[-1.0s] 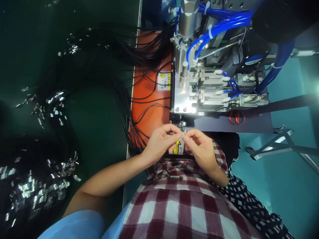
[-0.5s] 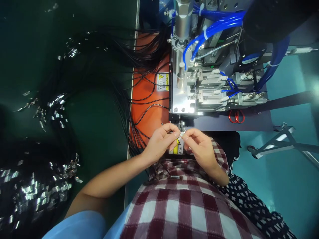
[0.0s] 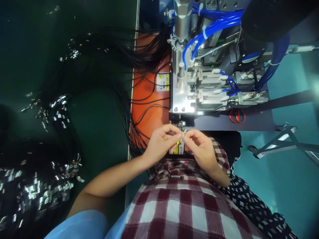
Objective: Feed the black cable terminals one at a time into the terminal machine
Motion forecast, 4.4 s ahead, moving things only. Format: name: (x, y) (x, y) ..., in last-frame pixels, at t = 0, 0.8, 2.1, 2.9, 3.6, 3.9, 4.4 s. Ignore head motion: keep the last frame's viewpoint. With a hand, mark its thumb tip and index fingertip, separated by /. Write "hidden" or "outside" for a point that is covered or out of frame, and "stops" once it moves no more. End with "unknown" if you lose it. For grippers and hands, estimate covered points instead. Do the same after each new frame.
black cable with metal terminal: (181, 134) (179, 135) (181, 124) stops
left hand: (184, 134)/(181, 136) (184, 133)/(177, 136) (176, 124)/(181, 124) (178, 129)/(183, 123) (176, 126)/(182, 123) stops
right hand: (183, 137)/(185, 141) (179, 139)/(182, 143) (187, 122)/(189, 125) stops

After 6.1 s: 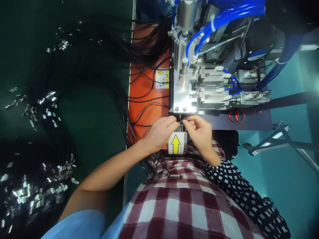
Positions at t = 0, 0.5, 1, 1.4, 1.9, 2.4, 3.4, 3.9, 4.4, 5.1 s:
left hand: (176, 127)/(178, 128) (175, 126)/(179, 126) (175, 125)/(179, 125) (175, 126)/(178, 124) (174, 129)/(176, 125) (177, 129)/(181, 123) stops
right hand: (185, 121)/(185, 122) (187, 120)/(187, 125) (186, 127)/(186, 129) (189, 125)/(188, 127) stops

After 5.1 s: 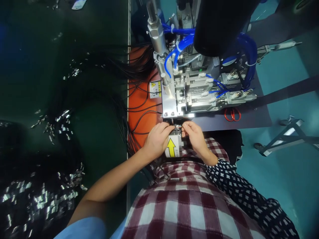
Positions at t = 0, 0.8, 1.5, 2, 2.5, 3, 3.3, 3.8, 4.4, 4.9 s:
black cable with metal terminal: (176, 127) (177, 126) (165, 128) (160, 129) (149, 117) stops
black cable with metal terminal: hidden hidden hidden hidden hidden hidden (148, 148) (170, 144) (177, 139) (176, 137)
left hand: (169, 132)/(176, 128) (170, 133)/(176, 127) (156, 139)/(163, 127) (154, 143)/(156, 130) (147, 132)/(156, 126) (131, 146)/(140, 147) (134, 146)/(143, 144) (163, 151)/(168, 145) (176, 142)/(177, 144) (176, 140)/(177, 142)
right hand: (182, 123)/(182, 128) (180, 126)/(181, 128) (180, 124)/(181, 128) (189, 122)/(186, 125) (197, 127)/(196, 129) (199, 130)/(197, 132) (193, 134)/(192, 136) (179, 144)/(179, 142) (188, 137)/(185, 139) (183, 137)/(181, 140)

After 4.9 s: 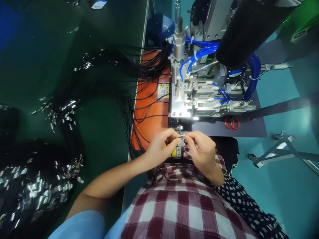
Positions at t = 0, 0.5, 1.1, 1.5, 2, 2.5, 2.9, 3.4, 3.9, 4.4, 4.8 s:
black cable with metal terminal: (180, 137) (181, 137) (180, 136) (180, 135) (181, 136) (182, 137) (183, 133) (181, 134) (183, 139) (181, 139) (175, 131)
left hand: (180, 140)/(181, 141) (180, 139)/(181, 141) (180, 139)/(181, 141) (179, 138)/(180, 138) (179, 138)/(181, 140) (184, 142)/(185, 137) (182, 138)/(183, 138) (181, 133)/(179, 138) (183, 142)/(182, 144) (181, 141)/(179, 140) (178, 128)/(173, 133)
right hand: (187, 137)/(185, 140) (193, 135)/(187, 130) (193, 141)/(186, 134) (191, 140)/(188, 132) (186, 134)/(188, 140) (184, 136)/(184, 141) (185, 136)/(185, 141) (185, 136)/(186, 138) (185, 138)/(187, 143) (182, 140)/(183, 142) (176, 132)/(177, 137)

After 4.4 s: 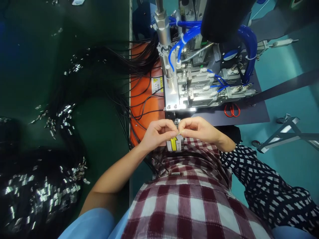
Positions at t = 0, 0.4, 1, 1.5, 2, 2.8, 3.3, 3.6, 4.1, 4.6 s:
black cable with metal terminal: (178, 131) (172, 124) (175, 125) (177, 126) stops
left hand: (178, 134)/(176, 133) (173, 121)/(169, 126) (177, 125)/(175, 127) (180, 127)/(177, 128) (181, 129)/(178, 131) (181, 130)/(178, 131) (180, 130)/(178, 131) (179, 129)/(178, 130) stops
right hand: (179, 133)/(180, 134) (173, 126)/(175, 130) (180, 127)/(179, 127) (181, 129)/(181, 132) (188, 125)/(188, 127) (183, 130)/(183, 130) (185, 129)/(185, 129) (184, 130)/(183, 130) stops

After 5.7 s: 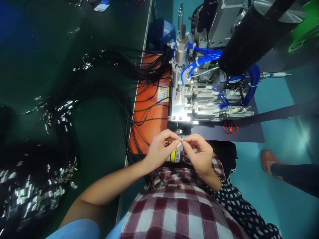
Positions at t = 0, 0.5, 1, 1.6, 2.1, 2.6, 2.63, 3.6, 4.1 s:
black cable with metal terminal: (180, 140) (180, 140) (180, 140) (180, 140) (180, 140) (180, 140) (181, 140) (168, 161) (149, 166)
left hand: (181, 141)/(181, 142) (180, 141)/(180, 143) (181, 142)/(180, 143) (181, 142)/(180, 142) (181, 142)/(180, 143) (182, 141)/(180, 143) (183, 141)/(181, 143) (162, 166)/(165, 162) (154, 181)/(146, 181)
right hand: (184, 141)/(184, 141) (181, 141)/(182, 141) (181, 141)/(182, 143) (183, 140)/(183, 140) (183, 142)/(183, 143) (182, 141)/(183, 141) (182, 140)/(183, 142) (209, 156)/(207, 156) (200, 154)/(198, 156)

